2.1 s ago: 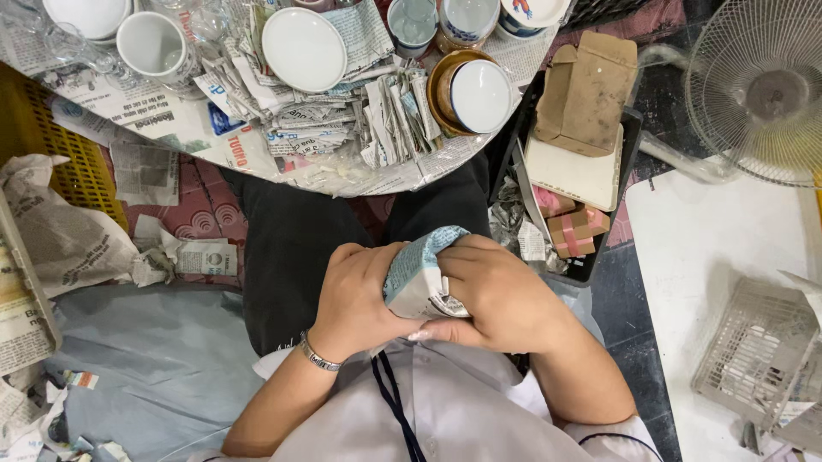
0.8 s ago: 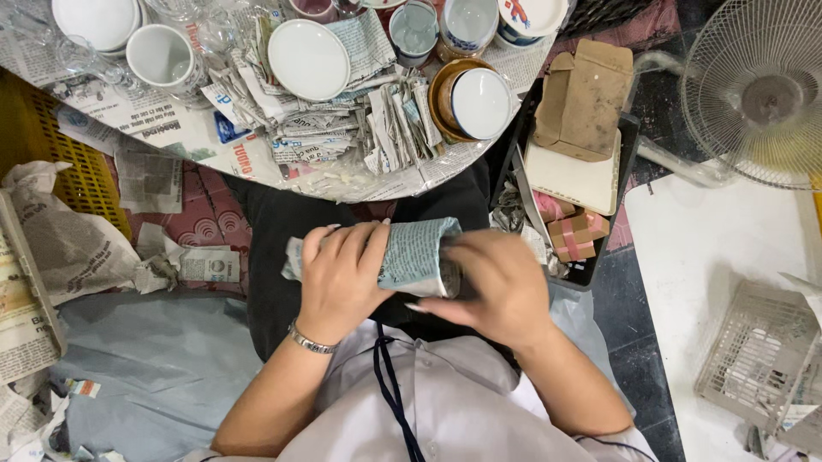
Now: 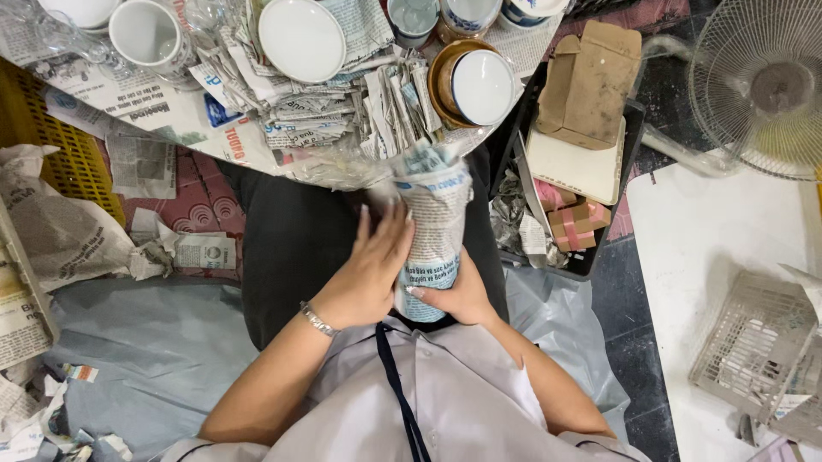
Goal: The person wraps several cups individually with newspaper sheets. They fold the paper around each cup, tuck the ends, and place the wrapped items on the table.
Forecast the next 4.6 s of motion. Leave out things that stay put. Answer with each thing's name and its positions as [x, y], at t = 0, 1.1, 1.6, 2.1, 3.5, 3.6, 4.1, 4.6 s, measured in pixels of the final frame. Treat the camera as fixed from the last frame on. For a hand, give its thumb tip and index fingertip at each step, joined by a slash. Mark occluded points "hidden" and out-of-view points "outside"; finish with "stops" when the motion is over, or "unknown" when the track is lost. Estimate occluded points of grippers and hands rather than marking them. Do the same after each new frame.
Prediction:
tall cup wrapped in blue-printed newspaper: [432, 237] [396, 283] [410, 288] [422, 290] [415, 310] [415, 316] [420, 303] [430, 299]
left hand: [398, 281]/[416, 221] [411, 332]/[419, 268] [428, 333]/[433, 275] [436, 339]/[444, 281] [436, 333]/[438, 295] [437, 332]/[440, 291] [443, 334]/[444, 288] [443, 327]/[440, 264]
right hand: [416, 295]/[428, 234] [423, 324]/[426, 277] [413, 299]/[437, 284] [418, 289]/[418, 186] [412, 312]/[389, 282] [415, 314]/[391, 290] [423, 292]/[402, 275] [427, 290]/[421, 278]

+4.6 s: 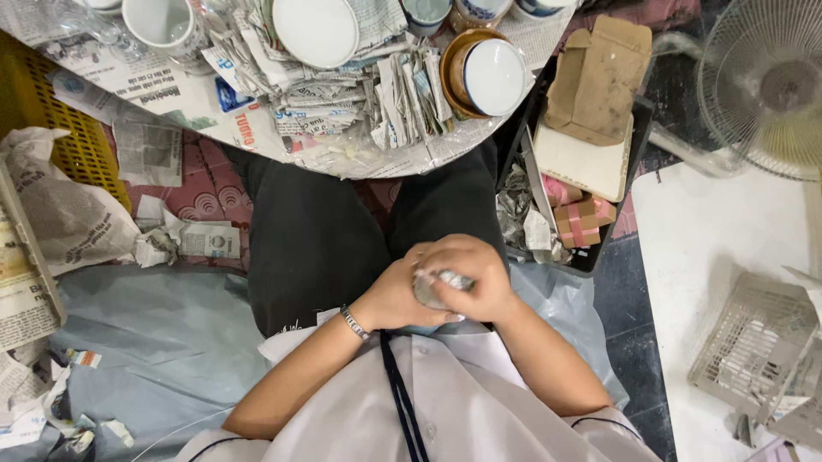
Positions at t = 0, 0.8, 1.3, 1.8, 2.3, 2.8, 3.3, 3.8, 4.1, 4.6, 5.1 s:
tall cup wrapped in blue-printed newspaper: [434, 290] [386, 247] [380, 267] [355, 171] outside outside outside outside outside outside [313, 14]
left hand: [447, 319]/[443, 255] [406, 285]/[379, 198] [391, 322]/[381, 214] [352, 230]/[361, 103] [262, 132]/[271, 100] [383, 185]/[388, 167] [381, 185]/[393, 169] [387, 187]/[397, 167] [387, 188]/[396, 171] [257, 64]/[202, 25] [210, 83]/[229, 48]
right hand: [432, 280]/[426, 268] [466, 219]/[438, 214] [421, 258]/[413, 217] [367, 244]/[345, 170] outside outside outside outside outside outside [272, 70]/[284, 40]

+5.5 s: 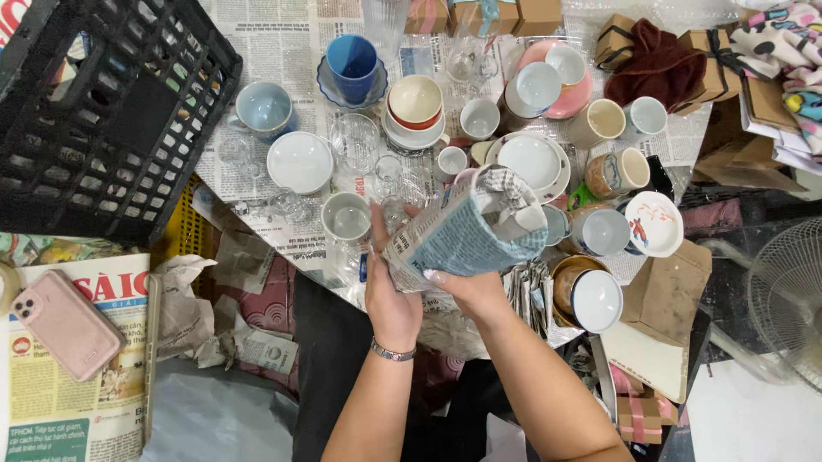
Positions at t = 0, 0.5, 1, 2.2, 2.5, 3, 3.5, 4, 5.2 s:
tall cup wrapped in blue-printed newspaper: [462, 234] [530, 94] [481, 5] [450, 39] [441, 43] [441, 49] [432, 59] [433, 66] hidden
tall clear ribbed glass: [384, 24] [384, 24] [384, 24] [384, 24] [384, 24] [384, 24] [384, 24] [384, 24] [286, 11]
left hand: [375, 252]/[383, 214] [380, 276]/[379, 231] [427, 305]/[426, 285] [441, 295]/[438, 277] [443, 295]/[441, 275] [441, 296]/[440, 275] [439, 295]/[437, 274] [433, 294]/[429, 274] [406, 282]/[403, 266]
right hand: [437, 282]/[438, 222] [496, 120]/[507, 97] [447, 26]/outside [432, 73]/[480, 44] [427, 79]/[469, 57] [426, 82]/[470, 57] [422, 91]/[464, 70] [425, 64]/[458, 68] [317, 38]/[334, 7]

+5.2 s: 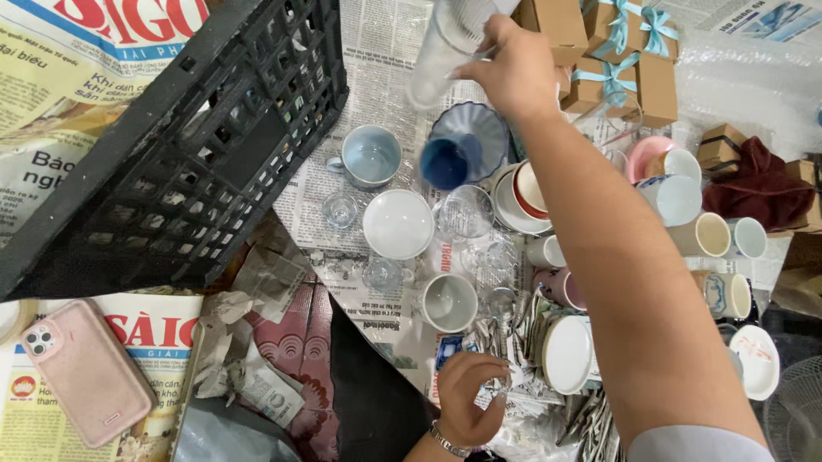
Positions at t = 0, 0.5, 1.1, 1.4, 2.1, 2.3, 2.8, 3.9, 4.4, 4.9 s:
tall clear ribbed glass: [448, 51] [423, 64] [431, 87] [431, 87] [431, 87] [431, 87] [431, 87] hidden hidden hidden
newspaper sheet with blue print: [607, 356] [607, 356] [607, 356] [607, 356] [607, 356] [607, 356] [596, 350] [597, 453] outside outside
left hand: [501, 392]/[502, 373] [502, 385]/[502, 370] [484, 393]/[481, 369] [467, 377]/[469, 365] [543, 405]/[555, 369] [541, 391]/[560, 360] [531, 374]/[556, 354] outside/[554, 442] outside outside
right hand: [456, 79]/[488, 51] [429, 92]/[453, 52] [503, 173]/[545, 101] [617, 404]/[638, 381] [588, 402]/[621, 371] [574, 386]/[614, 357] [580, 373]/[588, 354] [616, 427]/[625, 403] outside outside

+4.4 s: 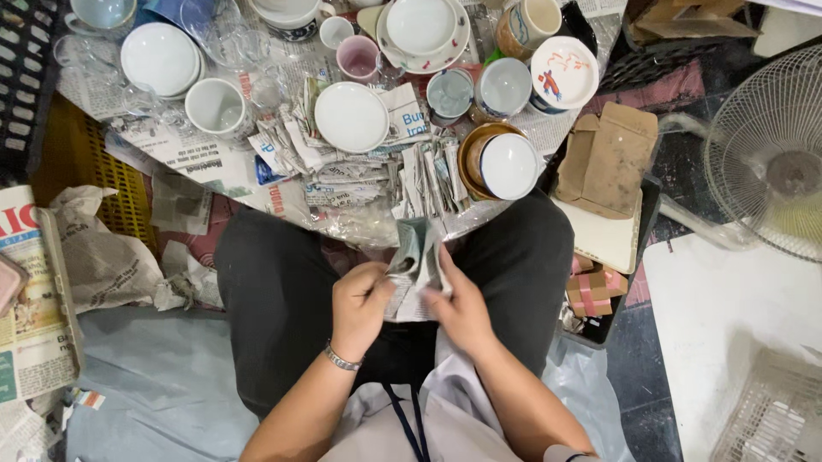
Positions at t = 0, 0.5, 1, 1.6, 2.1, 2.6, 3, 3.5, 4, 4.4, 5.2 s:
newspaper sheet with blue print: [415, 267] [434, 273] [432, 293] [453, 294] [517, 316] [517, 294] [528, 304] [520, 330] [519, 331] [518, 319] [510, 336]
left hand: [393, 277]/[388, 282] [429, 381]/[411, 330] [398, 335]/[392, 320] [367, 244]/[357, 228] [492, 258]/[473, 263] [522, 319]/[531, 257] [538, 344]/[544, 276] [538, 354]/[547, 299] [532, 360]/[545, 303] [529, 354]/[540, 303] [525, 356]/[532, 304]
right hand: [425, 298]/[437, 253] [485, 271]/[462, 273] [475, 289]/[477, 267] [522, 291]/[517, 292] [551, 317]/[542, 322] [541, 338]/[544, 328] [575, 292]/[605, 247] [518, 176]/[556, 149] [529, 161]/[552, 132] [497, 134]/[507, 107] [480, 197]/[525, 149]

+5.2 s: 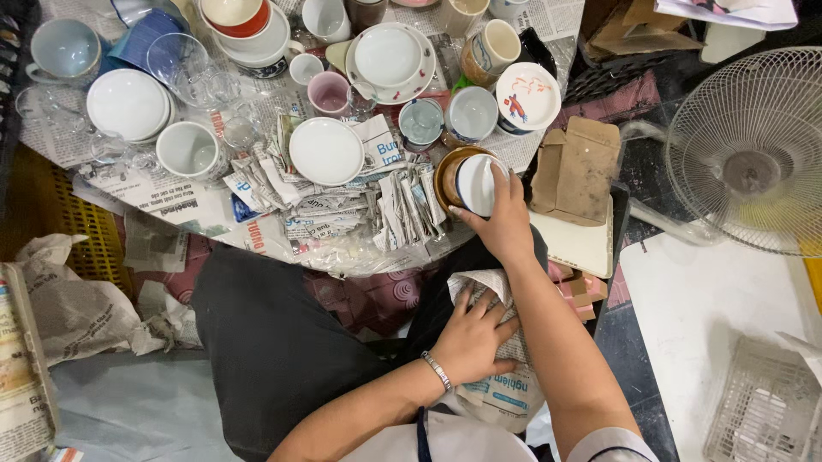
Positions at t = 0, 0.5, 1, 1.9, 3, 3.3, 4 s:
newspaper sheet with blue print: [498, 353] [496, 353] [478, 360] [485, 347] [482, 293] [475, 300] [471, 298]
pink cup with dark markings: [330, 94] [330, 94] [331, 99] [327, 59] [506, 331] [496, 341] [481, 352]
left hand: [515, 371]/[517, 318] [509, 374]/[517, 321] [503, 374]/[511, 320] [500, 366]/[509, 318] [438, 332]/[448, 319] [425, 320]/[432, 309] [451, 368]/[481, 352]
right hand: [458, 215]/[498, 165] [444, 199]/[458, 157] [321, 119]/[338, 106] [346, 82]/[358, 84] [520, 357]/[518, 351] [507, 371]/[505, 360] [496, 399]/[489, 372]

